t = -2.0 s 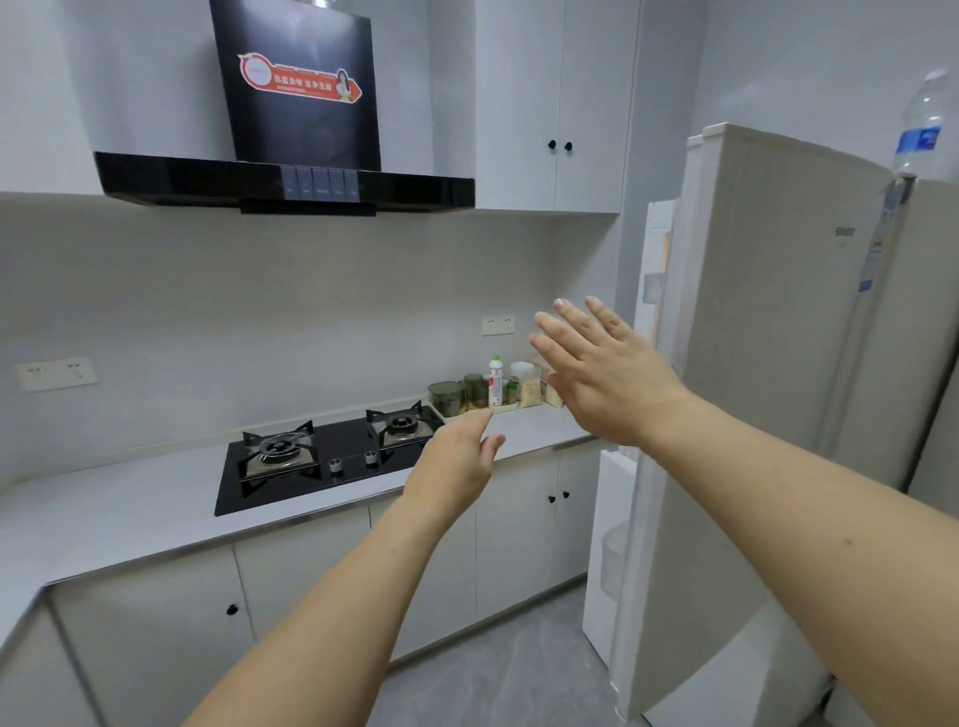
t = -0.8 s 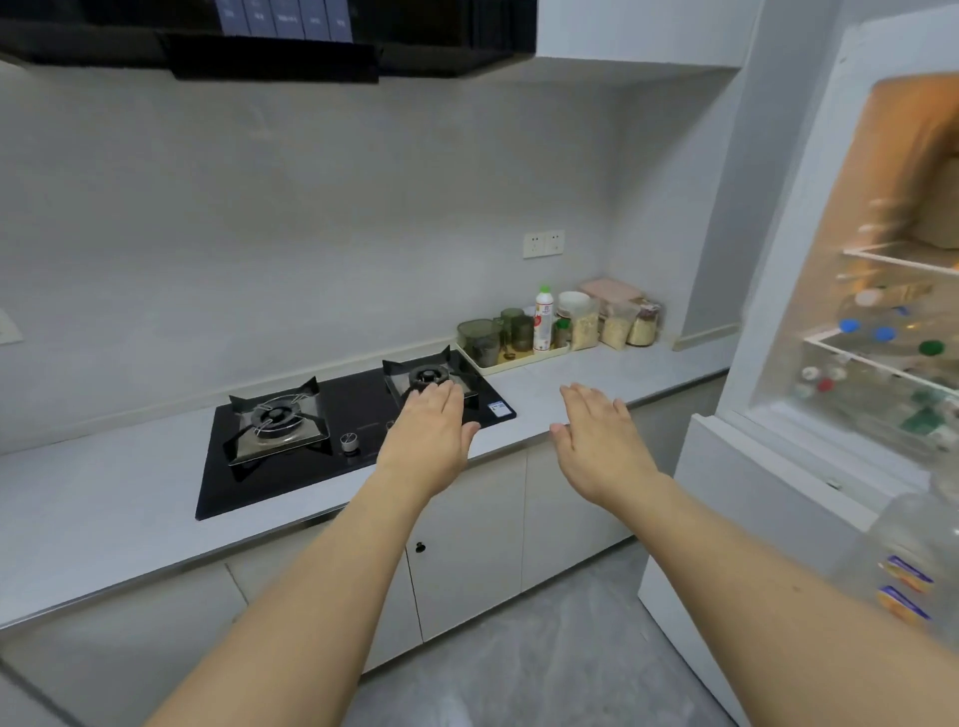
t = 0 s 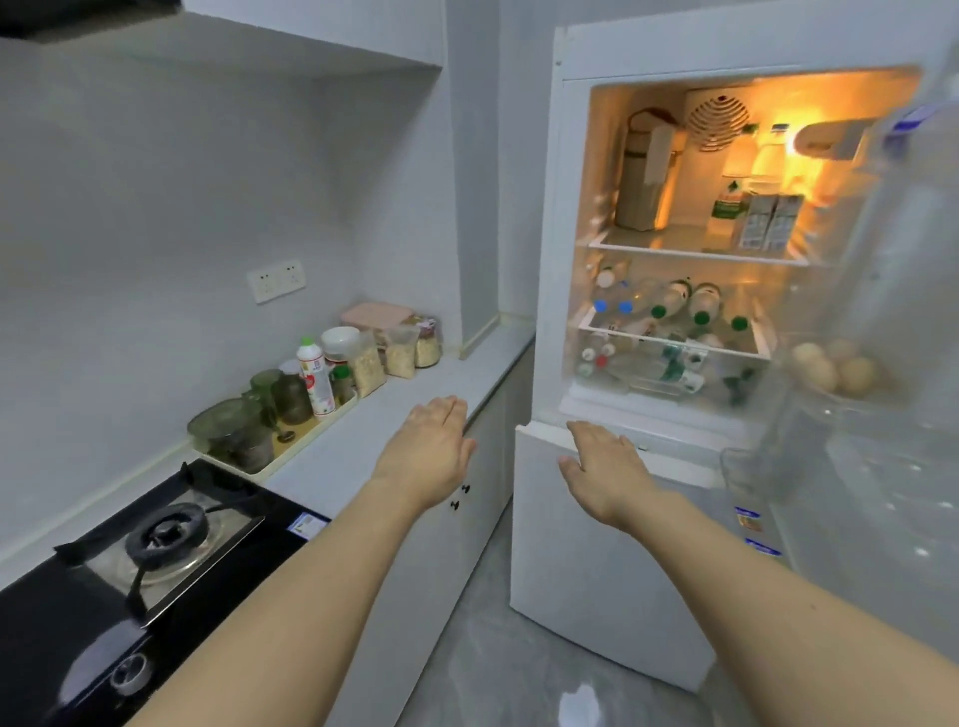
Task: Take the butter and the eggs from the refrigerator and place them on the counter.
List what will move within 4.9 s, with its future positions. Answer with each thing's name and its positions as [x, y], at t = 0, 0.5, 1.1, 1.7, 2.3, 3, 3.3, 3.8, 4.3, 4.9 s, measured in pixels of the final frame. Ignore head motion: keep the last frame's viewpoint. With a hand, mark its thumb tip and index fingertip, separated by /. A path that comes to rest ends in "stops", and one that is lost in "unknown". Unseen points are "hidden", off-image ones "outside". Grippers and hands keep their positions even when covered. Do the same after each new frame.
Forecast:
small butter pack with blue label: [749, 520] [749, 520] [749, 520] [744, 518] [750, 536] [739, 420] [638, 390] [457, 450] [190, 677] hidden
small butter pack with blue label: [764, 550] [764, 550] [764, 550] [756, 547] [753, 561] [773, 473] [683, 412] [504, 450] [282, 606] outside
left hand: [475, 429]/[461, 389] [575, 393]/[573, 365] [715, 396]/[730, 384] [743, 489]/[741, 482] [740, 525]/[744, 507] [730, 412]/[740, 404] [629, 389]/[638, 377] [459, 449]/[455, 436] [193, 680]/[180, 652] unknown
right hand: [565, 450]/[571, 416] [653, 397]/[662, 378] [763, 446]/[771, 439] [753, 527]/[791, 543] [738, 539]/[781, 541] [748, 452]/[787, 457] [666, 400]/[693, 394] [494, 448]/[506, 435] [263, 625]/[277, 580] unknown

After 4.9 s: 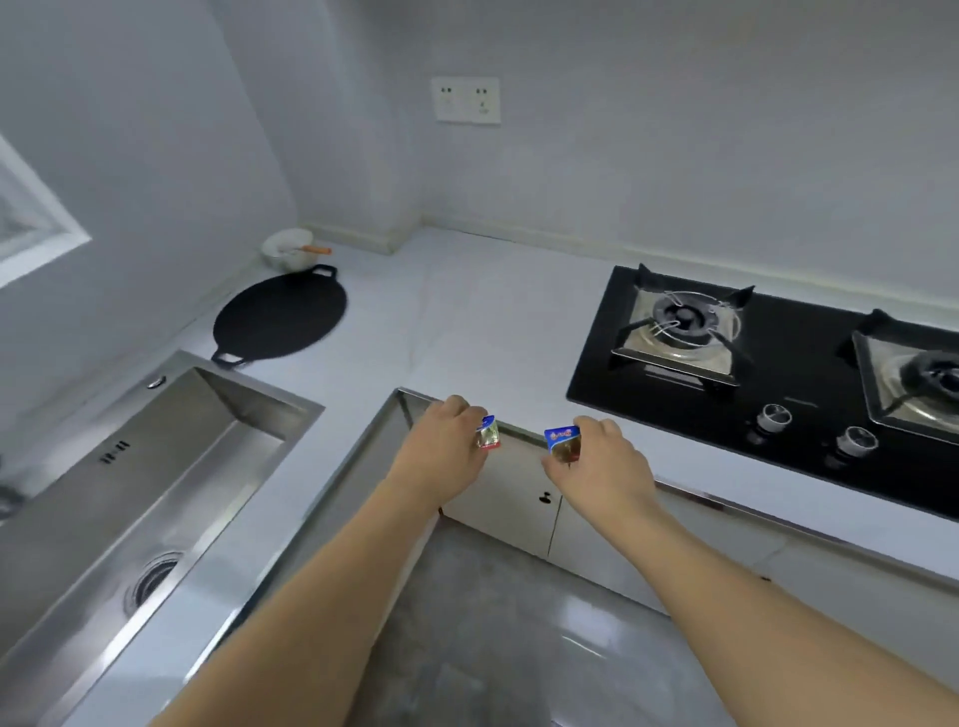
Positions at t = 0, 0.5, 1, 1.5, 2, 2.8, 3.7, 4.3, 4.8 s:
small butter pack with blue label: [487, 433] [430, 387] [417, 318] [366, 283] [367, 307] [391, 270] hidden hidden hidden
small butter pack with blue label: [563, 444] [494, 381] [472, 308] [425, 275] [397, 291] hidden hidden hidden hidden
left hand: [484, 441]/[481, 420] [431, 386]/[430, 372] [417, 319]/[414, 304] [370, 285]/[361, 276] [368, 304]/[358, 307] [391, 267]/[383, 264] [741, 257]/[757, 242] outside outside
right hand: [547, 450]/[573, 430] [481, 383]/[503, 373] [461, 308]/[480, 302] [419, 278]/[434, 273] [395, 295]/[406, 285] [434, 267]/[444, 248] [771, 299]/[825, 282] outside unknown

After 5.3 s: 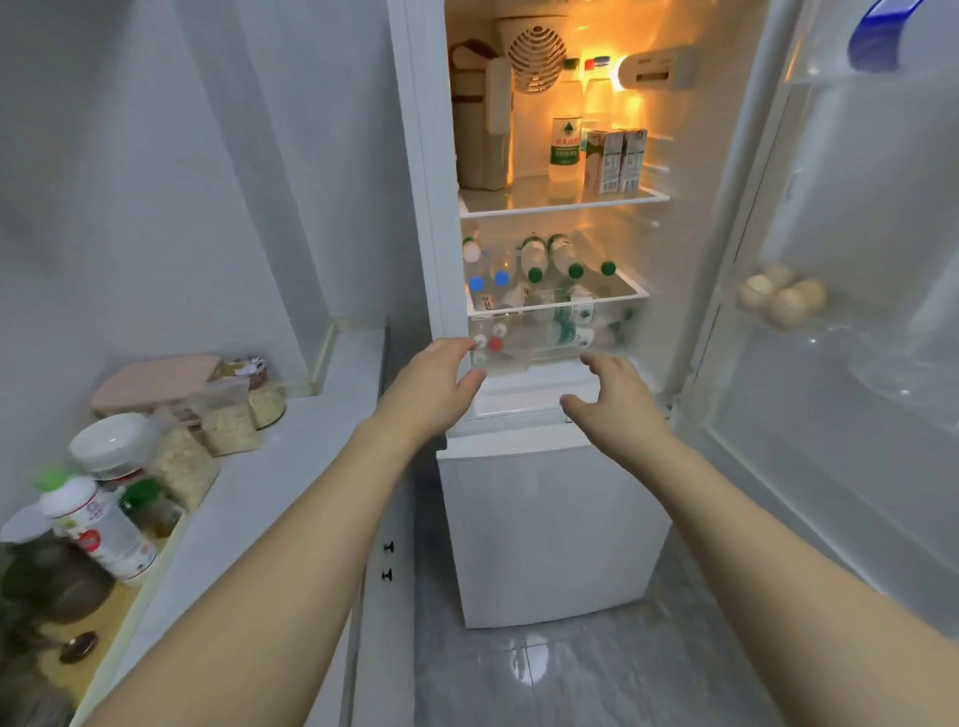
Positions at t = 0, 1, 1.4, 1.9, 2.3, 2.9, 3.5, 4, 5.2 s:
pale cream egg: [755, 292] [755, 292] [754, 294] [757, 292] [754, 291] [751, 279] [751, 275] [752, 269] [551, 255]
light brown egg: [787, 307] [787, 307] [781, 310] [783, 298] [782, 300] [779, 301] [774, 301] [791, 287] [629, 245]
left hand: [481, 365]/[473, 335] [738, 237]/[735, 227] [768, 276]/[747, 277] [769, 294]/[742, 287] [769, 290]/[745, 294] [760, 270]/[753, 282] [759, 264]/[755, 276] [762, 256]/[759, 270] [550, 245]/[555, 248]
right hand: [567, 393]/[581, 353] [798, 254]/[816, 259] [793, 273]/[810, 296] [770, 284]/[796, 294] [770, 288]/[799, 296] [771, 290]/[794, 298] [765, 288]/[784, 295] [784, 262]/[799, 291] [637, 216]/[615, 236]

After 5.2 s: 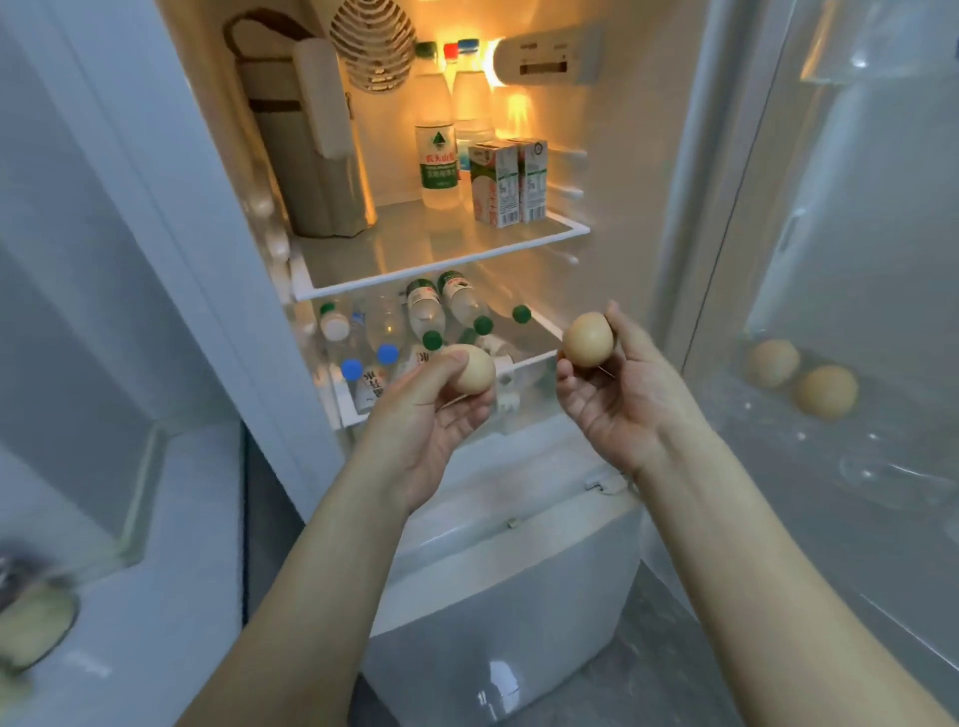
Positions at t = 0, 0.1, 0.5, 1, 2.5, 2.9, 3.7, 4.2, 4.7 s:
pale cream egg: [468, 369] [440, 393] [261, 639] hidden hidden hidden hidden hidden hidden
light brown egg: [587, 340] [556, 360] [378, 534] hidden hidden hidden hidden hidden hidden
left hand: [463, 356]/[473, 356] [435, 380]/[446, 379] [249, 639]/[271, 627] unknown
right hand: [598, 299]/[566, 331] [562, 321]/[533, 349] [362, 485]/[354, 523] unknown

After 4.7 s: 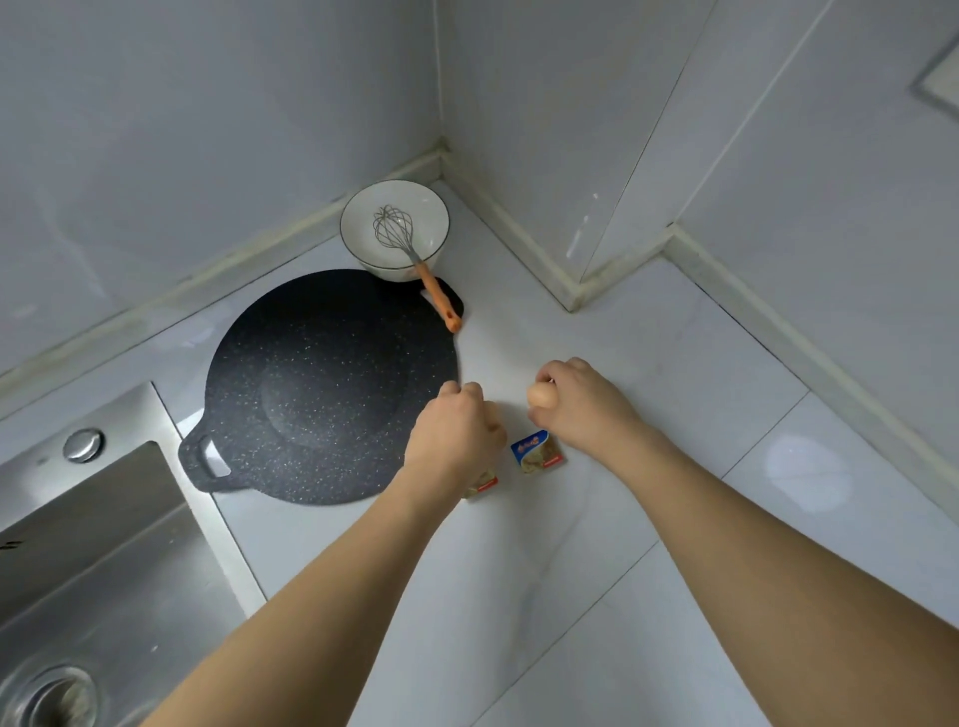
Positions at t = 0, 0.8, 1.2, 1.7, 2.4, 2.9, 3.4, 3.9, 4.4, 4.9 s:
pale cream egg: [491, 418] [497, 417] [499, 417] [501, 417] [501, 418] [504, 419] [507, 421] [506, 433] stops
left hand: [485, 414]/[475, 409] [491, 415]/[476, 402] [493, 416]/[478, 404] [497, 416]/[480, 403] [506, 421]/[484, 399] [509, 426]/[485, 402] [511, 422]/[491, 398] [516, 425]/[488, 392] [661, 511]/[626, 462] outside
right hand: [535, 406]/[539, 383] [528, 408]/[533, 382] [530, 409]/[536, 381] [530, 413]/[538, 381] [533, 417]/[539, 371] [534, 419]/[541, 371] [551, 428]/[562, 371] [578, 453]/[605, 384] [721, 581]/[776, 491] outside

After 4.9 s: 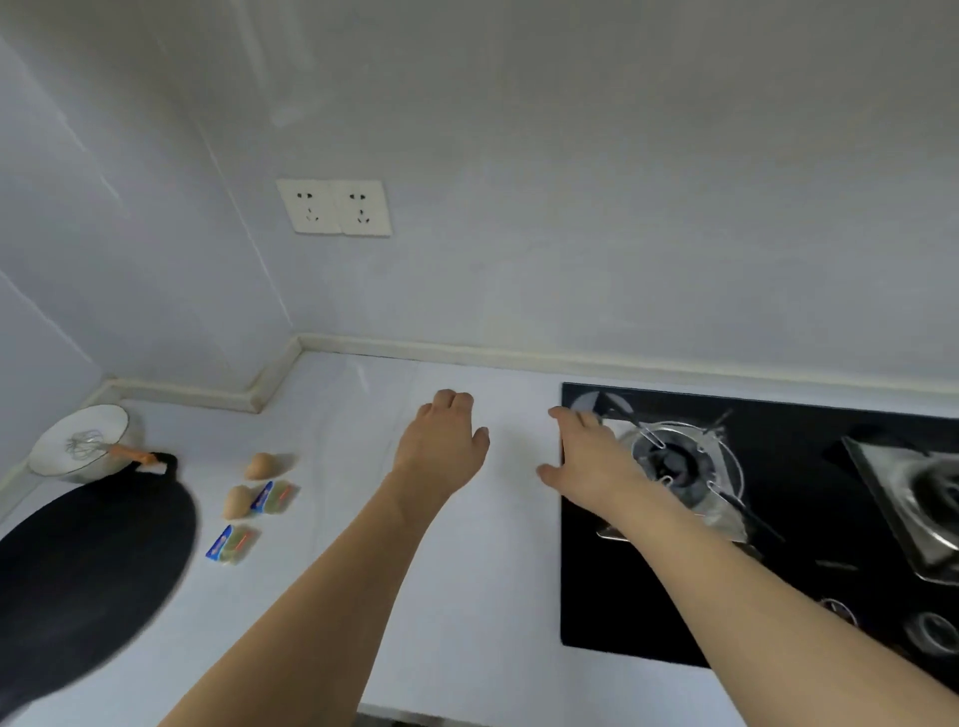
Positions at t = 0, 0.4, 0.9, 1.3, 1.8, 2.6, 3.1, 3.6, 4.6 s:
left hand: [482, 421]/[467, 393] [710, 455]/[707, 421] outside outside unknown
right hand: [539, 464]/[552, 406] [772, 540]/[810, 485] outside unknown

